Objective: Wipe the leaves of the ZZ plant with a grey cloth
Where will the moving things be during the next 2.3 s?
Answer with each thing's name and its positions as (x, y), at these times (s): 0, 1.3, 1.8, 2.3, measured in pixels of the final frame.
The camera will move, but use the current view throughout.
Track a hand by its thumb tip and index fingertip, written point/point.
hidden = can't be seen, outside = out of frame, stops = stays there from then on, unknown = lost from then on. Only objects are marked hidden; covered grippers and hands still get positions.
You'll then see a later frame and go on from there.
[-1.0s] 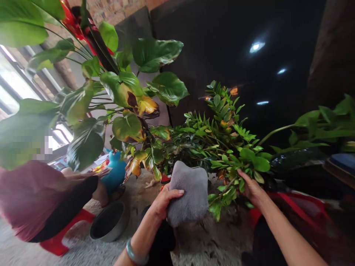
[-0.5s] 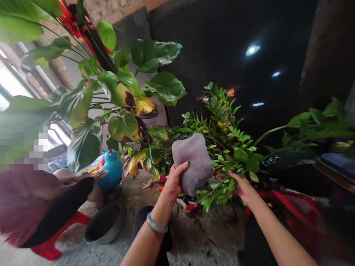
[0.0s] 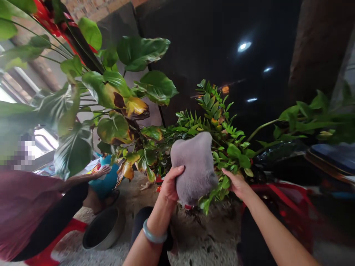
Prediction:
grey cloth: (194, 168) (178, 219) (178, 215) (180, 209)
left hand: (188, 170)/(189, 165) (169, 220)/(169, 210) (166, 216)/(167, 205) (170, 211)/(171, 203)

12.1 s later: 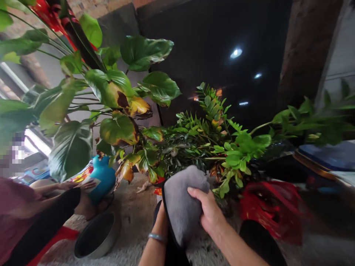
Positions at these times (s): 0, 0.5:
grey cloth: (185, 203) (194, 221)
right hand: (189, 190)/(193, 185) (206, 201)/(204, 204)

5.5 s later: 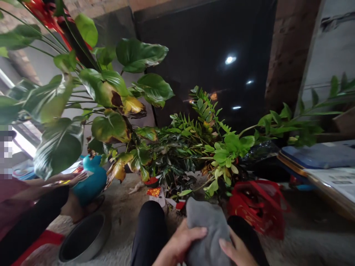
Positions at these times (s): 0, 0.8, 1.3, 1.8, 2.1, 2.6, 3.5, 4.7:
grey cloth: (207, 231) (280, 213) (225, 219) (212, 189) (217, 190) (259, 161) (239, 209) (224, 202)
left hand: (202, 228)/(201, 219) (216, 190)/(221, 178) (184, 199)/(187, 185) (190, 198)/(192, 193) (194, 186)/(193, 180) (194, 191)/(198, 189) (193, 192)/(196, 192) (196, 194)/(197, 199)
right hand: (229, 233)/(223, 221) (280, 216)/(276, 203) (235, 200)/(235, 193) (216, 186)/(217, 182) (218, 191)/(219, 187) (256, 164)/(259, 159) (248, 195)/(244, 190) (233, 191)/(231, 189)

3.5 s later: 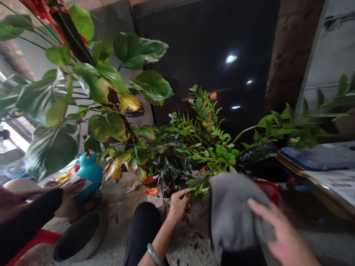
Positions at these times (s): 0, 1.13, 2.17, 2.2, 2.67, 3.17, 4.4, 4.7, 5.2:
grey cloth: (237, 211) (223, 204) (178, 211) (176, 209) (174, 206) (168, 201) (164, 167) (172, 204) (174, 206)
left hand: (191, 193)/(194, 193) (194, 195)/(195, 200) (156, 189)/(155, 188) (155, 189)/(154, 187) (156, 174)/(151, 169) (157, 180)/(154, 184) (162, 181)/(160, 186) stops
right hand: (247, 197)/(243, 192) (232, 193)/(230, 191) (184, 192)/(186, 191) (182, 191)/(185, 190) (177, 189)/(178, 187) (168, 192)/(167, 187) (170, 176)/(170, 165) (175, 198)/(173, 193) (178, 197)/(177, 192)

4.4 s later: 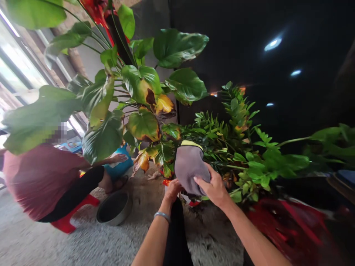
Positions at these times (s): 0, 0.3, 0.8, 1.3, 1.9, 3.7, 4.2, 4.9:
grey cloth: (190, 168) (197, 207) (199, 209) (200, 202) (206, 194) (186, 176) (192, 172) (195, 205)
right hand: (197, 180)/(196, 167) (200, 202)/(197, 195) (203, 201)/(201, 195) (205, 194)/(205, 190) (213, 189)/(213, 184) (188, 181)/(187, 175) (198, 178)/(196, 173) (199, 198)/(197, 192)

